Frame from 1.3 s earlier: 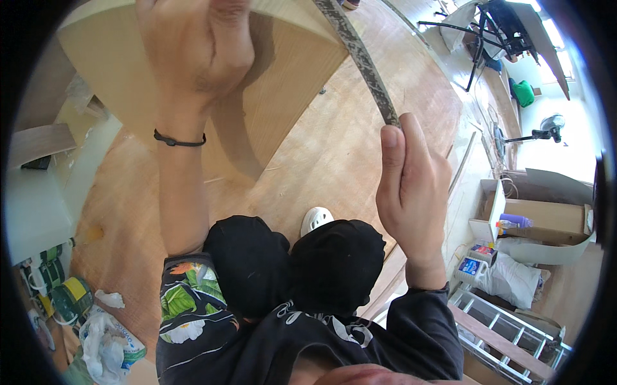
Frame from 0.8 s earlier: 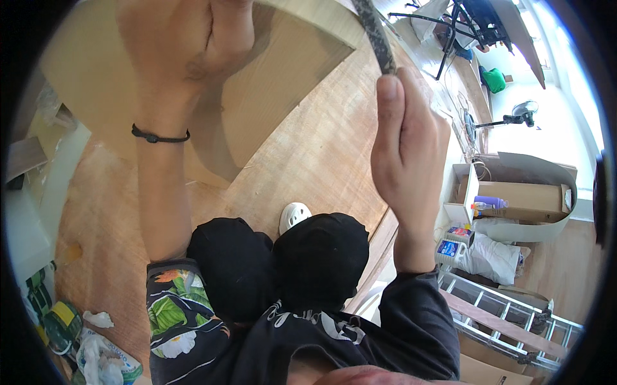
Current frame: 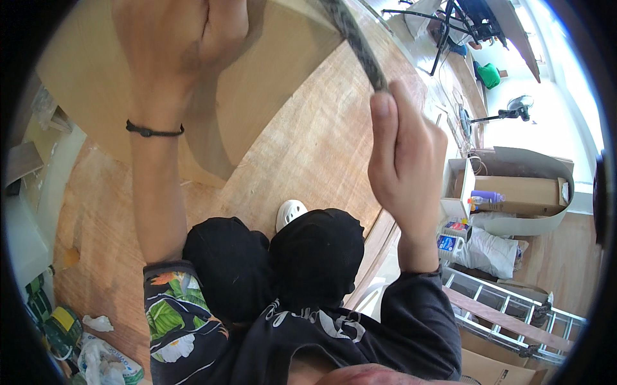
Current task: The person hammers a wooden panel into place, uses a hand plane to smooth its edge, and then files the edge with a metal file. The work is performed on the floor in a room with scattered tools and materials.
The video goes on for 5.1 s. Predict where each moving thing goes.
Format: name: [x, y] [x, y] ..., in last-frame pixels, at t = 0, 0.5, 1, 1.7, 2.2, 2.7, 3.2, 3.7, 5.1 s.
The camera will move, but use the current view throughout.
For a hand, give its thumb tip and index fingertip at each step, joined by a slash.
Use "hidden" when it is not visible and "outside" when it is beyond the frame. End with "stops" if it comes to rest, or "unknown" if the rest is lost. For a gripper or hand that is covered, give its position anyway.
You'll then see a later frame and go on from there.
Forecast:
curved wooden panel: [210, 85] [211, 85] [205, 88] [208, 88] [206, 89] [261, 88] [258, 110] [266, 106] [155, 73]
metal file with black and yellow handle: [368, 65] [380, 60] [368, 36] [358, 40] [397, 70] [332, 51] [317, 63] [313, 63] [392, 65]
right hand: [363, 100]/[378, 121] [376, 86]/[391, 116] [358, 64]/[373, 96] [357, 49]/[371, 81] [370, 7]/[358, 17] [289, 53]/[269, 44] [279, 67]/[253, 49] [277, 65]/[255, 47] [372, 26]/[347, 26]

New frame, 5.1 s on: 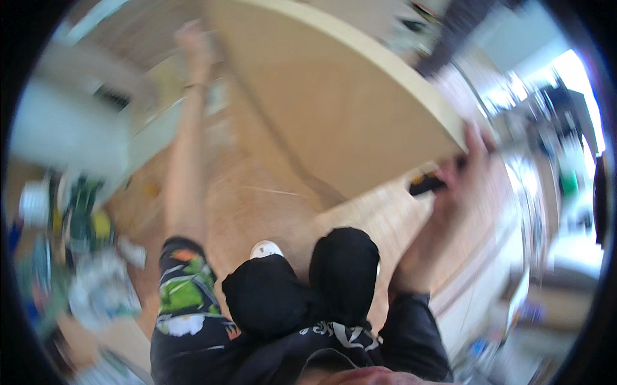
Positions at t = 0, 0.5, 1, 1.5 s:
curved wooden panel: [333, 101] [323, 109] [322, 111] [345, 103]
left hand: [197, 24]/[206, 31] [191, 43]/[214, 43] [215, 95]/[226, 93] [214, 76]/[216, 79]
right hand: [475, 127]/[461, 122] [471, 129]/[446, 122] [431, 140]/[444, 125] [494, 128]/[474, 112]

